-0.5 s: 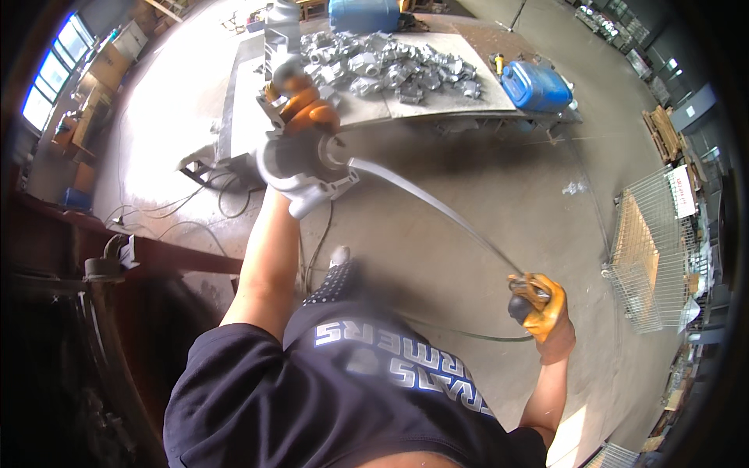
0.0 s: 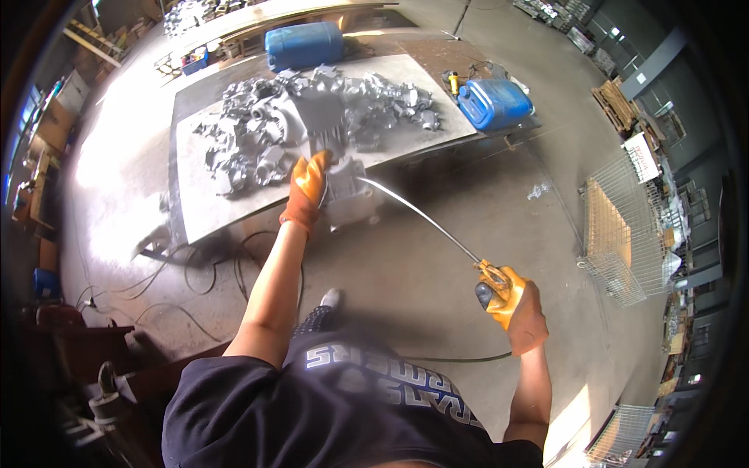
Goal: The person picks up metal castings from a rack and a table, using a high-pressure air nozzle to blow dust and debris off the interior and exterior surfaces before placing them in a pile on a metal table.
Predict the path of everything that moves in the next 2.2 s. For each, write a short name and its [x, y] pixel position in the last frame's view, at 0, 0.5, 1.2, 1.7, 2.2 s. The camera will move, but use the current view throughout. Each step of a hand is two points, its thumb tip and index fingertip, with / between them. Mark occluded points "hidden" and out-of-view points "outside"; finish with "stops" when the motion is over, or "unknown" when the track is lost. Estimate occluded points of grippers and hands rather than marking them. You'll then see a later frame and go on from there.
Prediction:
silver metal casting: [330, 164] [350, 154] [383, 163] [372, 95] [331, 85]
air blow gun with long nozzle: [474, 257] [451, 227] [467, 176] [473, 169] [463, 135]
left hand: [316, 161]/[327, 155] [345, 170]/[342, 160] [380, 167]/[382, 162] [368, 107]/[373, 93] [332, 79]/[335, 86]
right hand: [492, 290]/[493, 279] [468, 252]/[474, 234] [476, 195]/[479, 188] [475, 183]/[474, 182] [467, 138]/[467, 145]

